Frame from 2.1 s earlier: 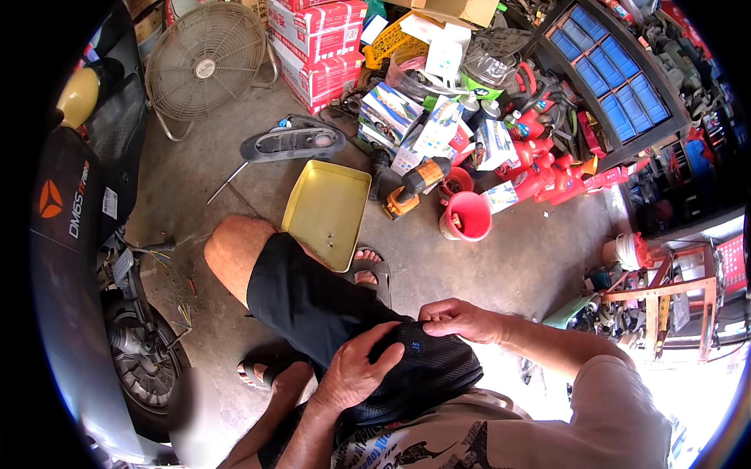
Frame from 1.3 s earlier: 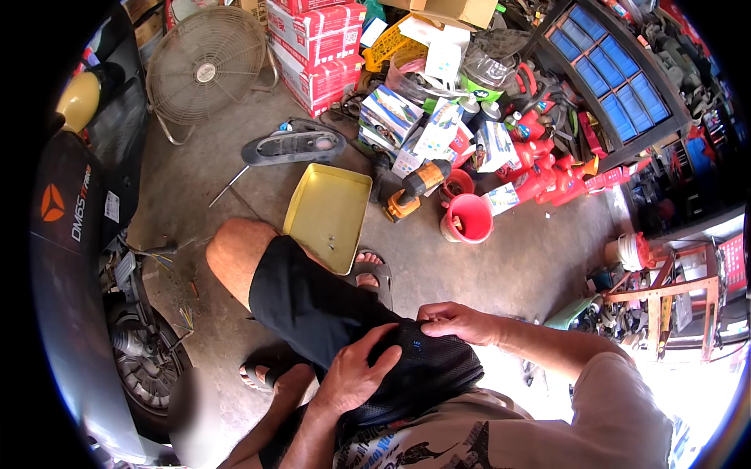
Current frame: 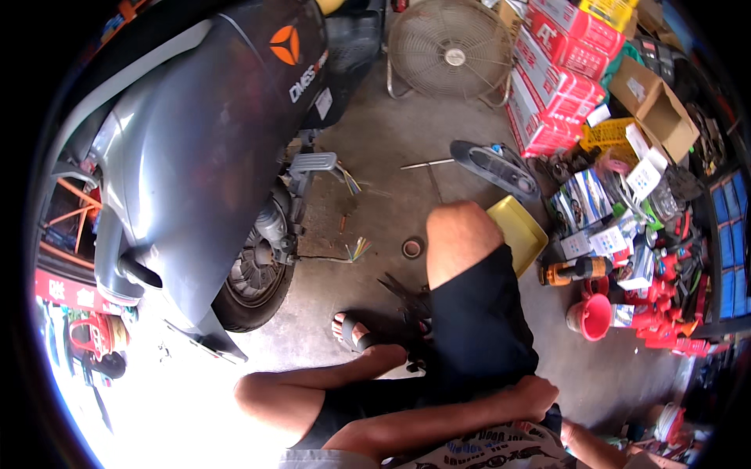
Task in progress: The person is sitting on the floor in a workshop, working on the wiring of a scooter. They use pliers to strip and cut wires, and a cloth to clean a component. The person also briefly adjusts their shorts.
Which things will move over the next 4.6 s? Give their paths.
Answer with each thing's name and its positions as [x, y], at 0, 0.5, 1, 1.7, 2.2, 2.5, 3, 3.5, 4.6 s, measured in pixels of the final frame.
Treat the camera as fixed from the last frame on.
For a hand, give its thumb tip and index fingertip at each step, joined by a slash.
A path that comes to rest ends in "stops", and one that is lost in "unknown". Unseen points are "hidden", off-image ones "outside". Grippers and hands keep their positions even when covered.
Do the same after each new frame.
large black scissors: [406, 300] [406, 300] [406, 300] [406, 300] [397, 264] [412, 240] [369, 224] [382, 226] [387, 224]
black cable with multicolored wire ends: [354, 253] [354, 253] [354, 253] [356, 244] [354, 238] [339, 231] [343, 240] stops
left hand: [541, 409]/[543, 401] [424, 316]/[423, 306] [355, 263]/[350, 250] [355, 252]/[351, 251] [353, 246]/[349, 245] [342, 239]/[338, 239] [346, 250]/[342, 250] [353, 250]/[349, 249] [351, 246]/[350, 249]
right hand: [536, 417]/[524, 422] [596, 287]/[592, 292] [421, 252]/[425, 256] [432, 318]/[434, 307] [404, 283]/[403, 280] [397, 253]/[396, 254] [354, 243]/[361, 248] [364, 245]/[367, 251] [366, 248]/[370, 249]

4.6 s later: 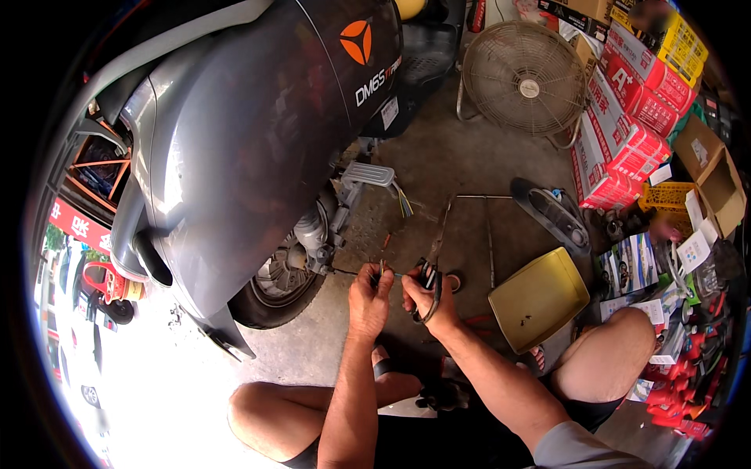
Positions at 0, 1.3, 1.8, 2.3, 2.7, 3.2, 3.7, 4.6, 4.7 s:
large black scissors: [433, 264] [398, 290] [395, 293] [396, 290] [396, 290] [397, 289] [400, 292] stops
black cable with multicolored wire ends: [381, 269] [359, 263] [363, 266] [366, 265] stops
left hand: [389, 272]/[386, 274] [370, 262]/[372, 267] [374, 266]/[374, 267] [376, 267]/[376, 269] [375, 266]/[374, 269] [377, 267]/[375, 268] [378, 270]/[375, 270] [379, 273]/[377, 279] [381, 273]/[380, 279]
right hand: [404, 278]/[408, 280] [400, 320]/[410, 304] [397, 312]/[406, 304] [398, 310]/[408, 303] [397, 311]/[408, 301] [401, 303]/[409, 298] [402, 318]/[412, 308] [404, 314]/[411, 302] [406, 320]/[411, 308]

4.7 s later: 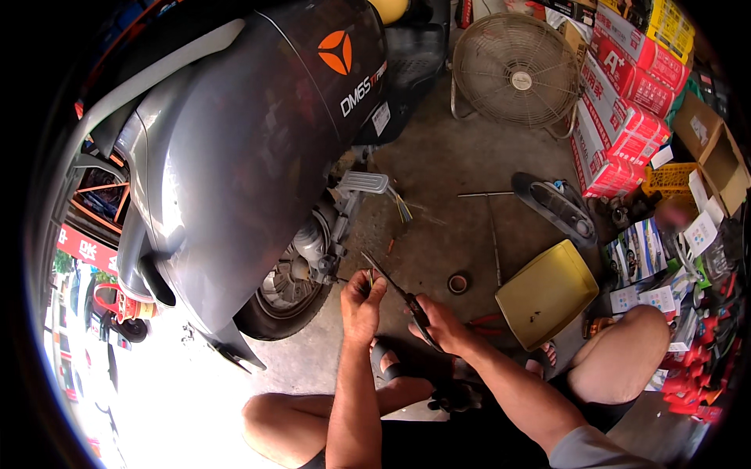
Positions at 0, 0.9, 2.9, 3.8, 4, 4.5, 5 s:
large black scissors: [407, 299] [412, 296] [426, 299] [418, 294] [423, 294] [429, 295] [430, 297]
right hand: [411, 324]/[416, 312] [422, 324]/[426, 306] [433, 326]/[428, 314] [427, 316]/[432, 305] [429, 317]/[435, 307] [441, 321]/[443, 311] [442, 322]/[443, 311]

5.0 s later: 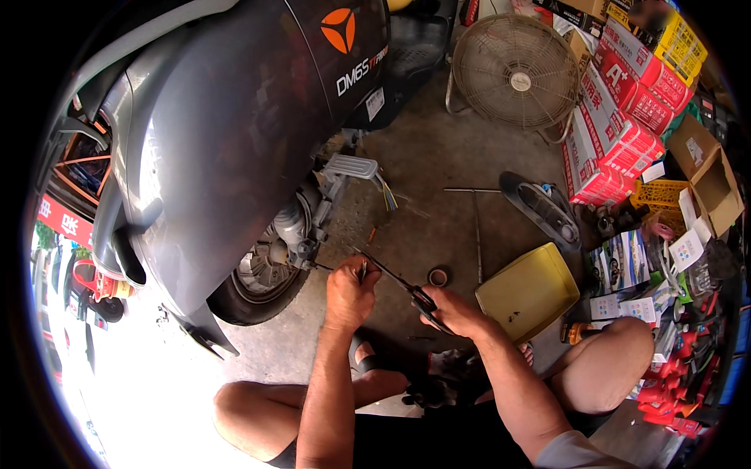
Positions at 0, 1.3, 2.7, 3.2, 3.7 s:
large black scissors: [411, 290] [408, 280] [395, 289] stops
right hand: [422, 316]/[423, 305] [408, 308]/[415, 293] [400, 311]/[408, 299] [397, 321]/[405, 304] [394, 320]/[401, 307]

